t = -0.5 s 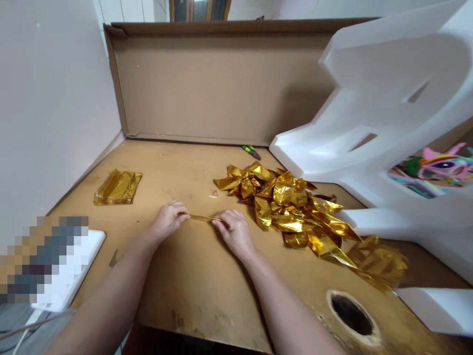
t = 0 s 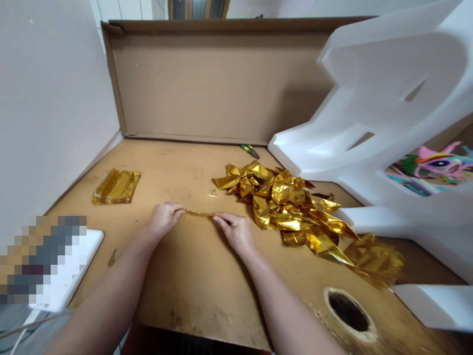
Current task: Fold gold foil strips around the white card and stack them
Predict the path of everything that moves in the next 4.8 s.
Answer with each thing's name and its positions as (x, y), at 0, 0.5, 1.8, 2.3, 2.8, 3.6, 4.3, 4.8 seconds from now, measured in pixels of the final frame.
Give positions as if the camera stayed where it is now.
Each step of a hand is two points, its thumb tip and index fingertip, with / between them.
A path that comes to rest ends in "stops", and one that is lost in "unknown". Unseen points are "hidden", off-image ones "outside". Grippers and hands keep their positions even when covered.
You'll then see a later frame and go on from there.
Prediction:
right hand: (212, 215)/(209, 215) (212, 213)/(209, 212) (213, 214)/(210, 210) (214, 214)/(208, 210) (216, 216)/(209, 211) (212, 216)/(215, 214) (215, 213)/(219, 212) (220, 213)/(219, 213)

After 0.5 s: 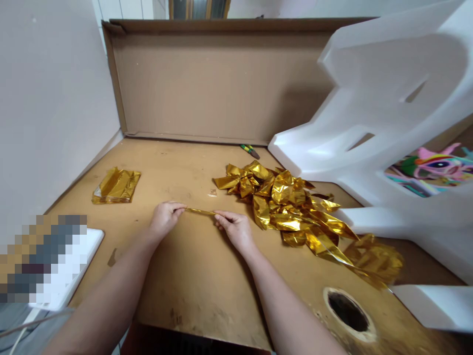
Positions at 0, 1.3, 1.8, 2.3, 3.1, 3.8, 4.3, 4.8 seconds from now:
right hand: (212, 213)/(209, 211) (214, 214)/(211, 209) (214, 214)/(208, 210) (216, 216)/(209, 211) (213, 216)/(215, 214) (215, 213)/(219, 212) (220, 213)/(219, 213) (219, 214)/(216, 216)

